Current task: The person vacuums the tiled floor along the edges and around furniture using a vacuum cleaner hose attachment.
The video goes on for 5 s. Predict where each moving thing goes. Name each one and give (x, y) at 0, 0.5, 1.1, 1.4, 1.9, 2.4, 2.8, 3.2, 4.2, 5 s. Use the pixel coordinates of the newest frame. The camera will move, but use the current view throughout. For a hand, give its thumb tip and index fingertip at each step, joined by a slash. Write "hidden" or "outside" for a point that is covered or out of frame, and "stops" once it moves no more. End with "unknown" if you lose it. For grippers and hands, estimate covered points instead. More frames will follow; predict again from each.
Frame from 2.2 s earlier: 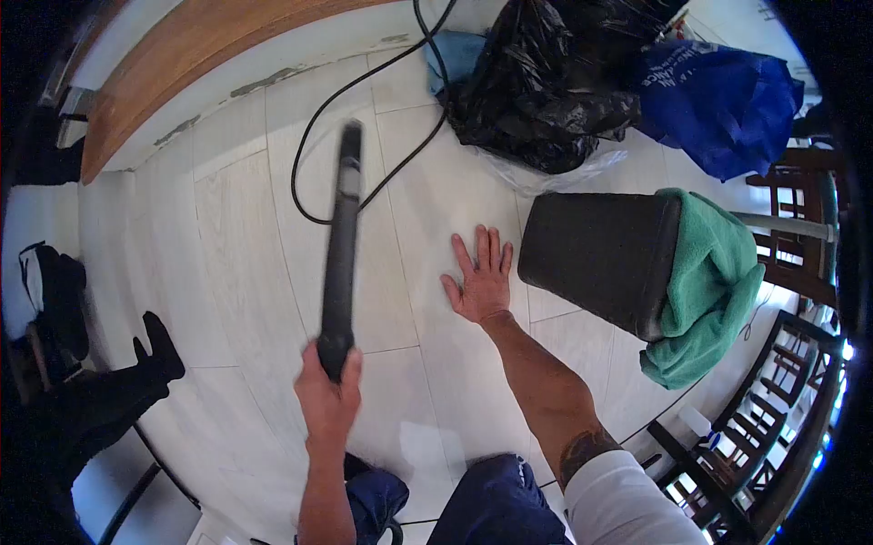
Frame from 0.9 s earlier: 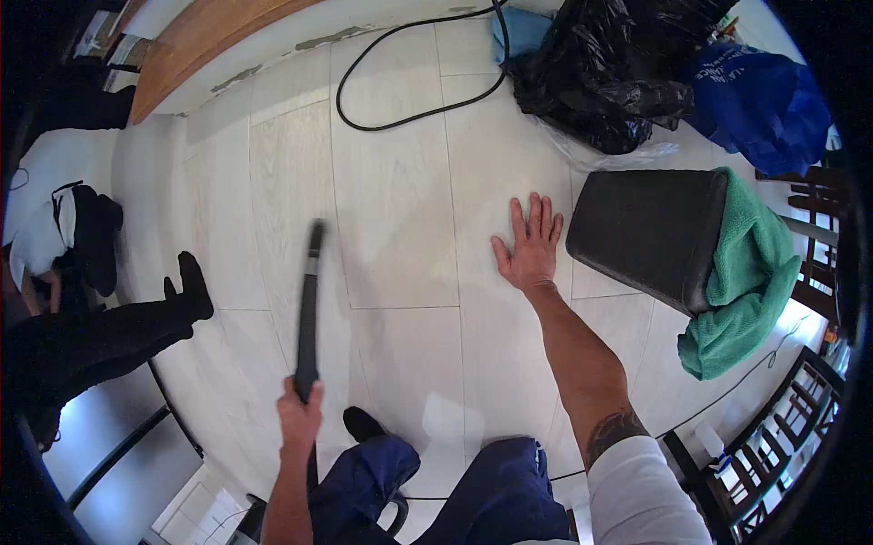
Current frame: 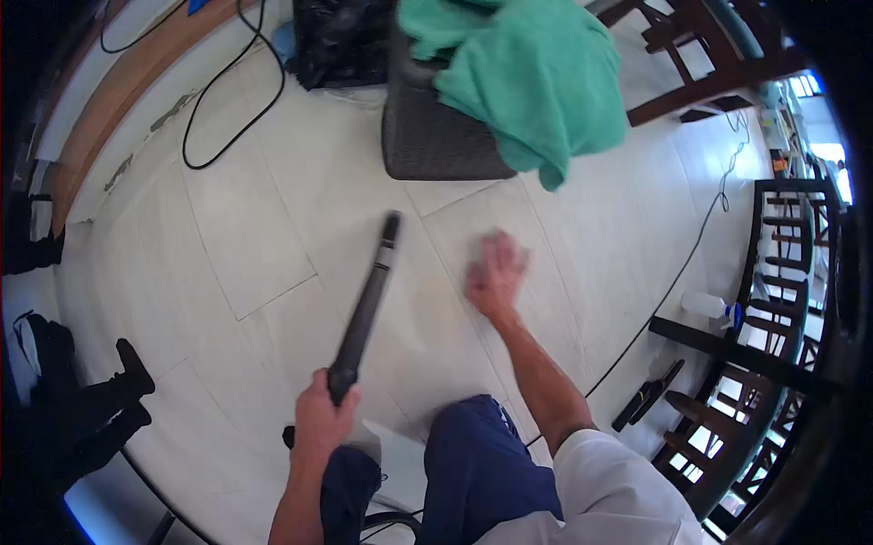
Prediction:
black vacuum hose wand: (367, 302) (536, 281) (577, 186) (568, 262) (617, 343) (628, 344) (638, 382) (650, 375) (644, 374) (669, 397)
left hand: (355, 388)/(333, 380) (518, 340)/(485, 333) (562, 226)/(531, 214) (544, 312)/(518, 302) (588, 379)/(571, 362) (600, 380)/(587, 366) (612, 410)/(604, 393) (629, 395)/(634, 363) (620, 397)/(618, 372) (648, 412)/(645, 397)
right hand: (476, 266)/(483, 236) (568, 318)/(594, 305) (566, 316)/(593, 303) (567, 316)/(593, 303) (588, 344)/(614, 339) (580, 345)/(610, 337) (592, 344)/(617, 339) unknown

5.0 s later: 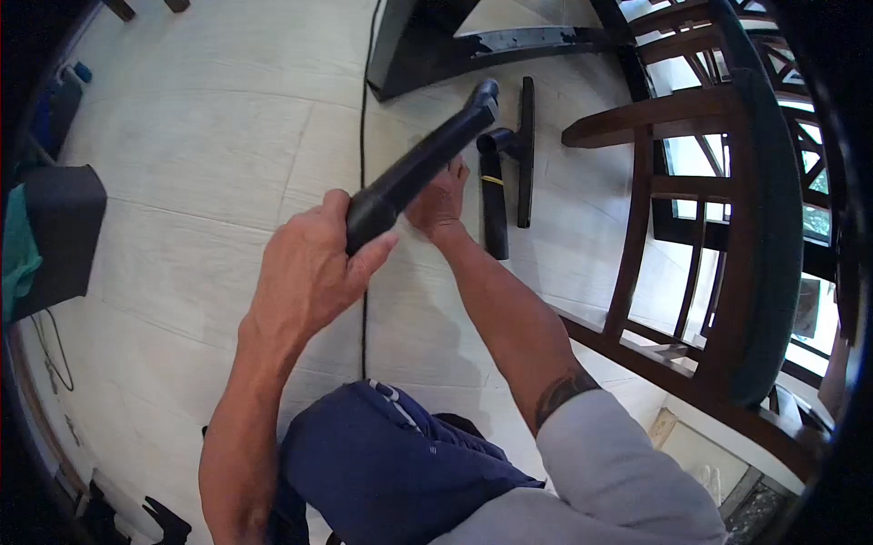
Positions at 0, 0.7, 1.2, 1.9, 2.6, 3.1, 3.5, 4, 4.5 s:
black vacuum hose wand: (426, 159) (516, 84) (555, 74) (583, 71) (556, 74) (430, 114) (351, 158) (342, 226) (273, 335)
black vacuum floor nozzle: (524, 150) (524, 150) (524, 150) (524, 150) (524, 150) (524, 150) (524, 150) (524, 150) (549, 149)
left hand: (383, 236)/(344, 220) (485, 119)/(453, 103) (532, 102)/(507, 85) (560, 92)/(542, 72) (528, 103)/(505, 86) (386, 174)/(357, 165) (311, 245)/(290, 228) (292, 320)/(267, 315) (244, 439)/(234, 430)
right hand: (412, 175)/(424, 147) (407, 175)/(428, 141) (410, 174)/(427, 150) (408, 180)/(421, 156) (407, 181)/(421, 159) (410, 174)/(424, 144) (414, 170)/(430, 144) (414, 171)/(431, 142) (480, 199)/(522, 182)

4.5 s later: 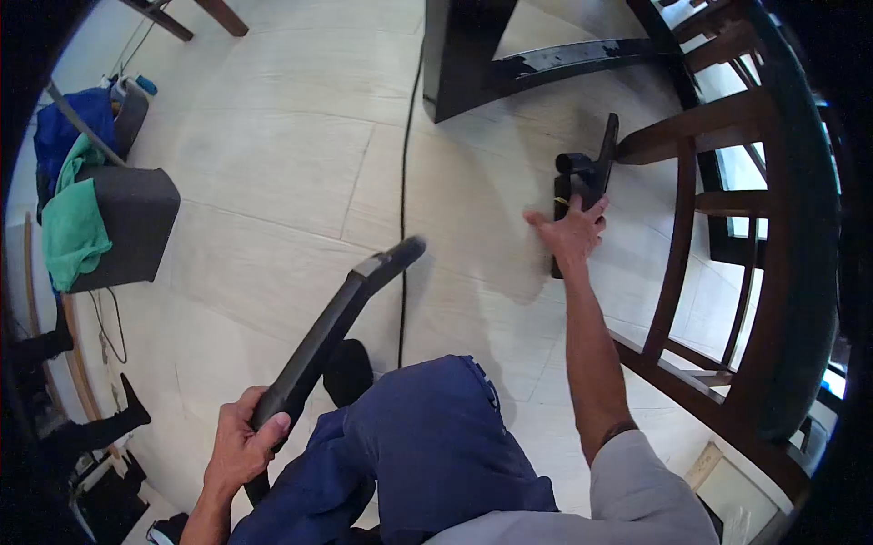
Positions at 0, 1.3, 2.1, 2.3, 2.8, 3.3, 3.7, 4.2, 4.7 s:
black vacuum hose wand: (329, 330) (580, 173) (594, 215) (611, 221) (585, 231) (558, 332) (508, 297) (538, 308) (525, 296)
black vacuum floor nozzle: (602, 166) (355, 176) stops
black crevice tool with yellow band: (561, 218) (304, 271) stops
left hand: (287, 417)/(280, 410) (550, 210)/(520, 210) (558, 264)/(536, 241) (577, 266)/(560, 237) (547, 269)/(523, 238) (512, 366)/(477, 349) (454, 350)/(419, 335) (486, 360)/(446, 335) (470, 352)/(433, 329)
right hand: (535, 216)/(575, 199) (543, 257)/(575, 243) (542, 260)/(574, 244) (539, 263)/(571, 246) (546, 260)/(579, 243) (532, 394)/(541, 375) (536, 395)/(547, 376) (542, 396)/(554, 380) (540, 401)/(553, 385)

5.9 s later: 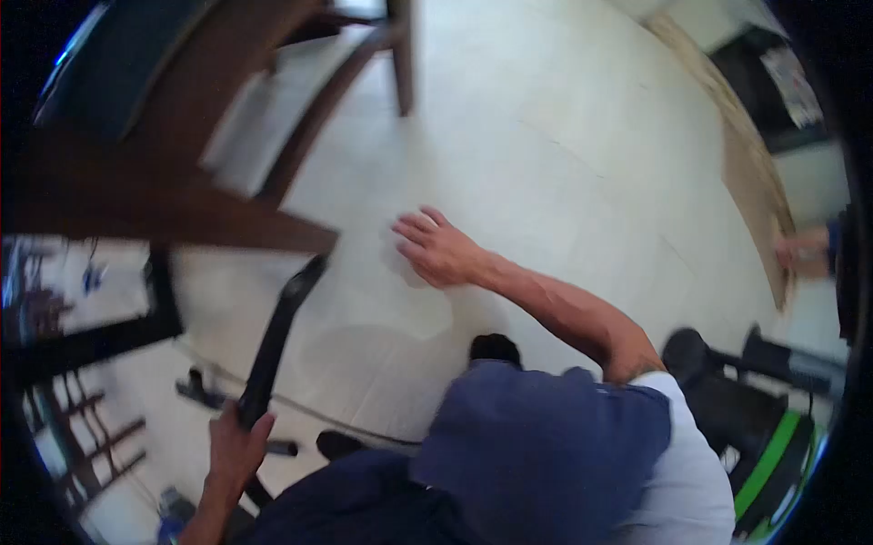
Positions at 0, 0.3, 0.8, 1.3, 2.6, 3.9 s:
black vacuum hose wand: (276, 338) (277, 322) (270, 340) (297, 354) (419, 193) (439, 55)
left hand: (269, 419)/(244, 415) (266, 402)/(249, 392) (277, 410)/(263, 409) (311, 442)/(279, 437) (469, 210)/(425, 223) (515, 68)/(489, 75)
right hand: (417, 260)/(406, 246) (545, 104)/(559, 90) (575, 109)/(591, 95) (577, 112)/(594, 98) (487, 16)/outside (488, 17)/outside

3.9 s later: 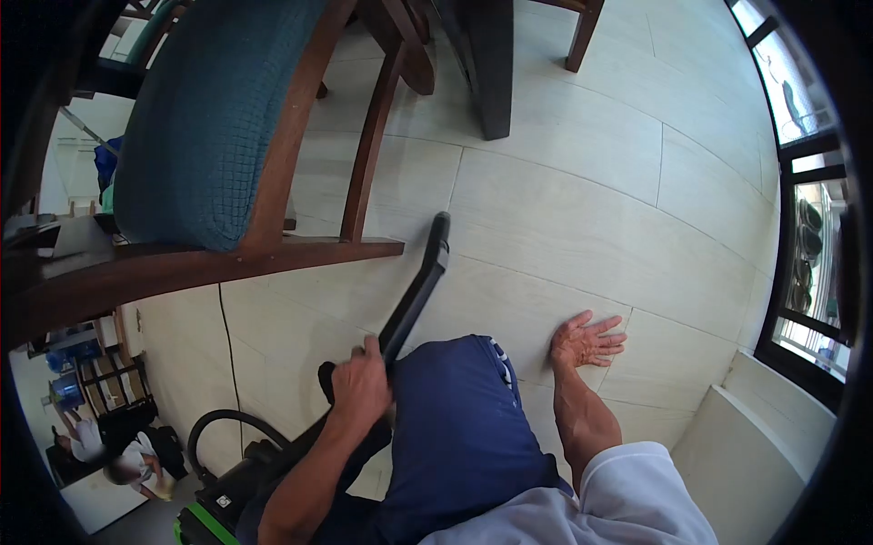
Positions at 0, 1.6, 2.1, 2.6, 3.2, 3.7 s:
black vacuum hose wand: (416, 296) (407, 124) (451, 93) (440, 75) (451, 82) (461, 138)
left hand: (394, 370)/(371, 349) (431, 151)/(433, 164) (474, 124)/(452, 138) (459, 111)/(437, 115) (473, 118)/(451, 129) (486, 177)/(465, 187)

